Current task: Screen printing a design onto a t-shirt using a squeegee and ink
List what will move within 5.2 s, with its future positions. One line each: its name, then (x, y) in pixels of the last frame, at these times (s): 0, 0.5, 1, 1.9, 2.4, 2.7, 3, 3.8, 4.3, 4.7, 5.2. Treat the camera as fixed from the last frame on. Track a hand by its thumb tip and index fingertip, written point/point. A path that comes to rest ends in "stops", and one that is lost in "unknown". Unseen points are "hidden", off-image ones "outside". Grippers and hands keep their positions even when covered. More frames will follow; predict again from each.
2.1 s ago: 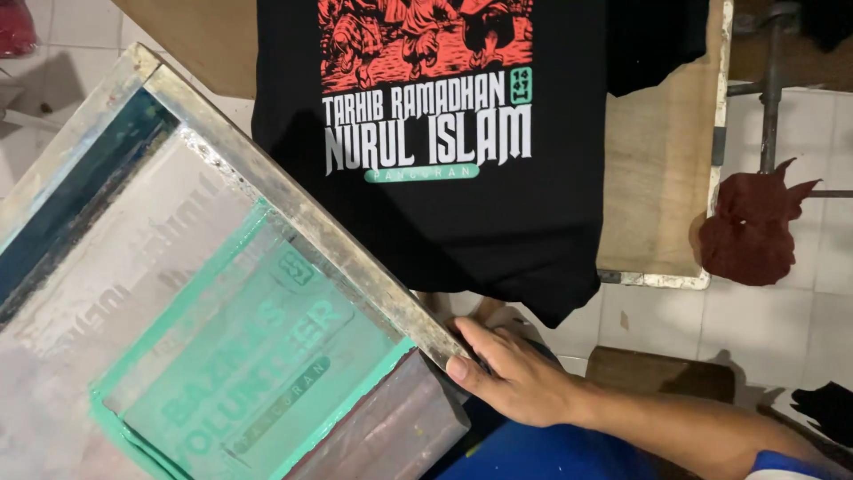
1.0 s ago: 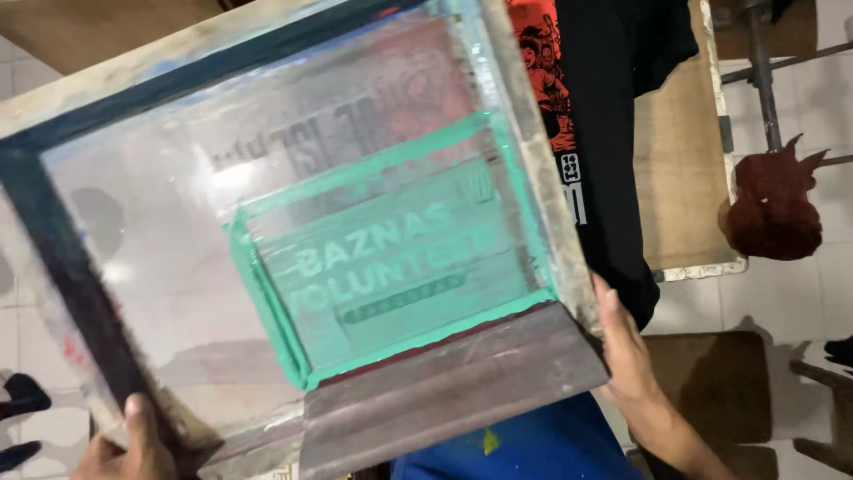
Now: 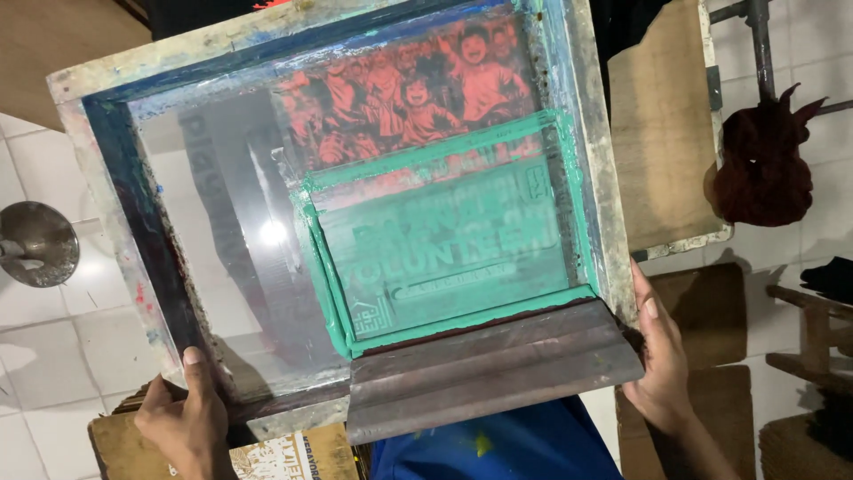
wooden screen printing frame: (353, 207) (342, 212) (369, 200) (379, 198) (381, 198) (366, 206) (362, 204) (348, 212) (346, 202) stops
left hand: (190, 349)/(202, 388) (190, 351)/(198, 397) (193, 351)/(202, 396) (205, 350)/(205, 401) (205, 352)/(209, 378) (202, 350)/(201, 364) (201, 351)/(200, 368) (201, 351)/(188, 365) (199, 350)/(191, 388) (199, 347)/(197, 378) (198, 342)/(196, 393)
right hand: (653, 301)/(632, 266) (648, 304)/(635, 267) (644, 291)/(644, 265) (640, 299)/(642, 270) (635, 294)/(631, 258) (641, 296)/(645, 270) (637, 300)/(637, 264) (646, 230)/(640, 201) (616, 154)/(620, 118) stops

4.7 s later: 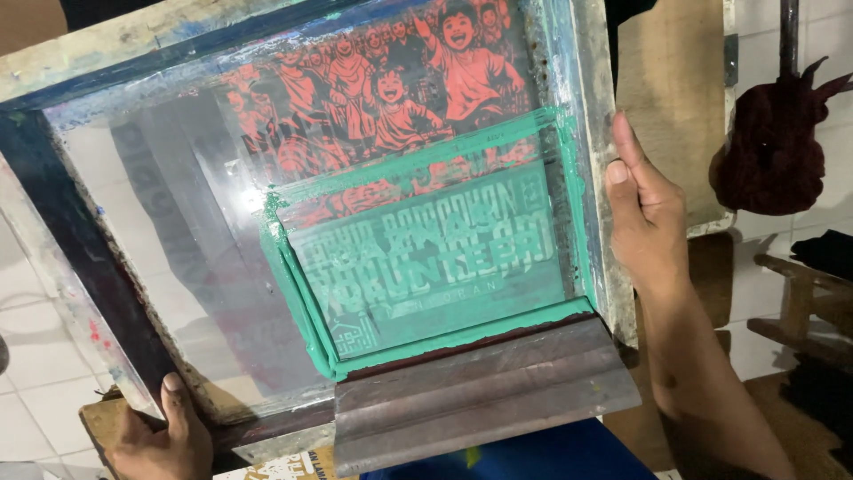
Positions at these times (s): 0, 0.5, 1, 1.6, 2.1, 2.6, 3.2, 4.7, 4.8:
wooden screen printing frame: (313, 220) (316, 216) (333, 212) (348, 223) (351, 222) (350, 221) (334, 221) (355, 222) (356, 217)
left hand: (170, 375)/(173, 403) (169, 370)/(174, 419) (156, 432)/(79, 460) (272, 437)/(283, 477) (273, 433)/(280, 479) (276, 436)/(282, 472) (270, 433)/(278, 471) (284, 435)/(293, 476) (286, 435)/(295, 473)
right hand: (615, 167)/(623, 121) (617, 164)/(623, 118) (623, 163)/(631, 114) (619, 168)/(621, 121) (619, 164)/(629, 119) (621, 163)/(631, 118) (624, 164)/(636, 111) (617, 188)/(632, 139) (626, 183)/(638, 140)

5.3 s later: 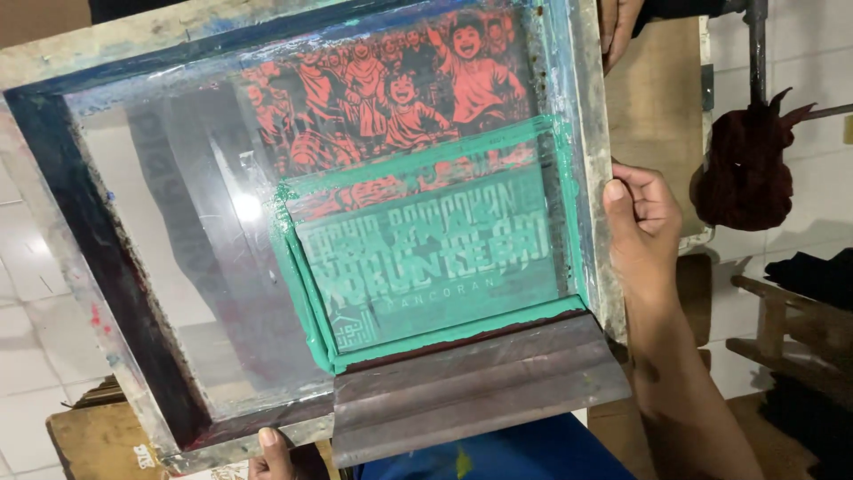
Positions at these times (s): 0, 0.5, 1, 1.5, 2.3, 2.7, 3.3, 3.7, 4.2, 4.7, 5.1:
wooden screen printing frame: (327, 220) (325, 224) (332, 219) (329, 222) (330, 218) (337, 212) (356, 207) (355, 200) (345, 209) (361, 201) (362, 197)
dark wooden squeegee: (476, 388) (478, 386) (478, 380) (478, 380) (470, 389) (469, 325) (480, 362) (429, 207) (433, 275) (457, 280) (460, 276)
right hand: (618, 186)/(618, 170) (614, 181)/(620, 167) (614, 181)/(646, 150) (614, 188)/(670, 152) (492, 416)/(458, 382) (475, 340)/(453, 308) (483, 371)/(463, 345) (431, 221)/(421, 206) (441, 265)/(413, 258) (469, 292)/(431, 270) (467, 282)/(429, 268)

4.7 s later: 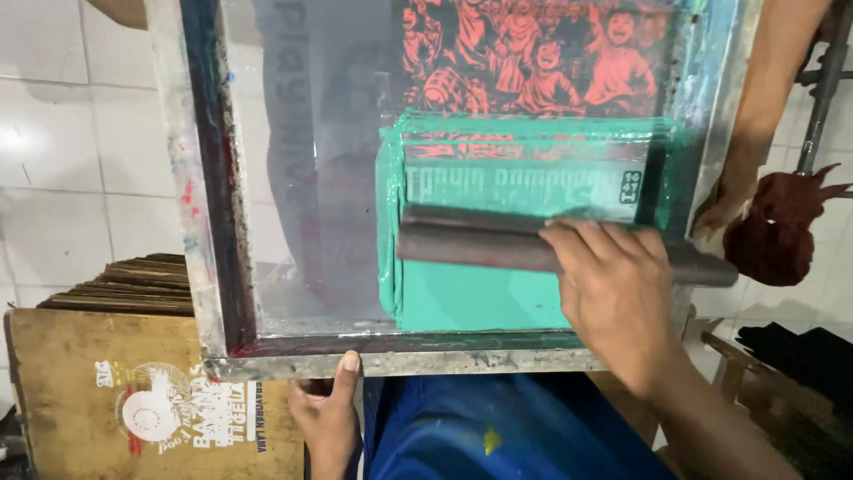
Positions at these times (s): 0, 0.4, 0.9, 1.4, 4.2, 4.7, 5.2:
wooden screen printing frame: (446, 160) (450, 156) (446, 161) (445, 163) outside (171, 427) (345, 194)
dark wooden squeegee: (566, 248) (570, 244) (556, 278) (548, 356) outside outside (464, 398)
left hand: (348, 355)/(330, 367) (349, 356)/(332, 368) (347, 356)/(329, 374) (343, 356)/(308, 366) outside unknown
right hand: (575, 261)/(543, 233) (575, 252)/(541, 230) (560, 274)/(533, 269) (544, 359)/(527, 344) outside (538, 465)/(523, 437) (643, 366)/(611, 329)

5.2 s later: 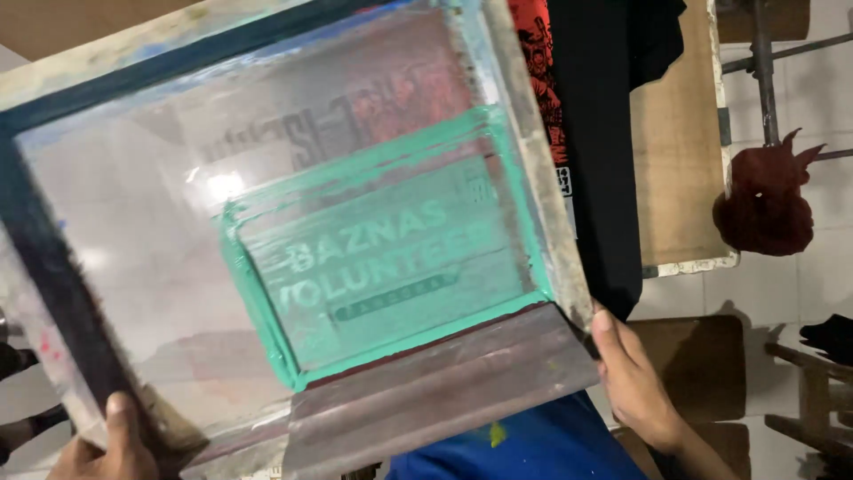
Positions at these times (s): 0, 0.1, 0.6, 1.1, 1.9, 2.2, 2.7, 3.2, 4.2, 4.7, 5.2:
wooden screen printing frame: (280, 220) (328, 214) (345, 202) (336, 201) (374, 195) (375, 199) (357, 204) (378, 195) (342, 197) (333, 192) (338, 196)
dark wooden squeegee: (440, 389) (470, 377) (477, 362) (481, 363) (492, 354) (494, 354) (493, 358) (495, 358) (485, 357) (479, 350) (489, 348)
right hand: (601, 312)/(573, 288) (630, 319)/(603, 291) (625, 301)/(619, 270) (621, 297)/(617, 263) (620, 290)/(618, 257) (625, 291)/(619, 259) (625, 292)/(630, 261) (629, 300)/(642, 269) (594, 124)/(591, 92) (585, 121)/(581, 82) (594, 117)/(599, 80)

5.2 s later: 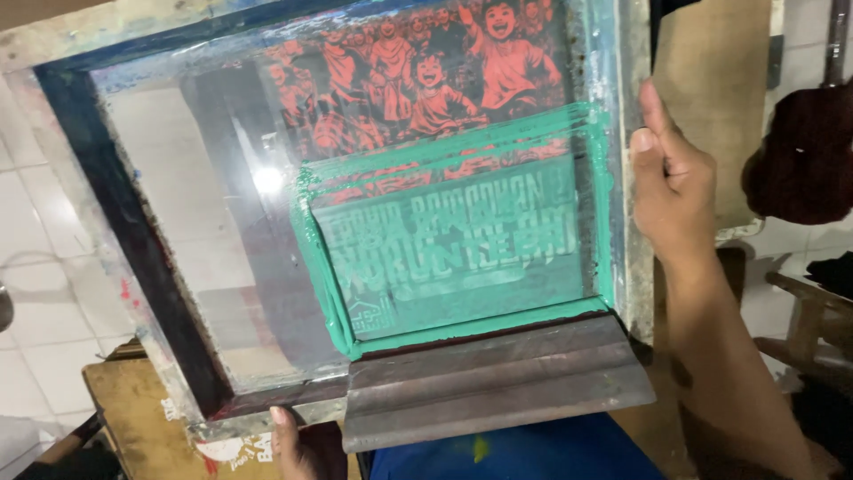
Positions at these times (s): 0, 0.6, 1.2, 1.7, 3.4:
wooden screen printing frame: (340, 207) (377, 199) (360, 201) (356, 201) (342, 206)

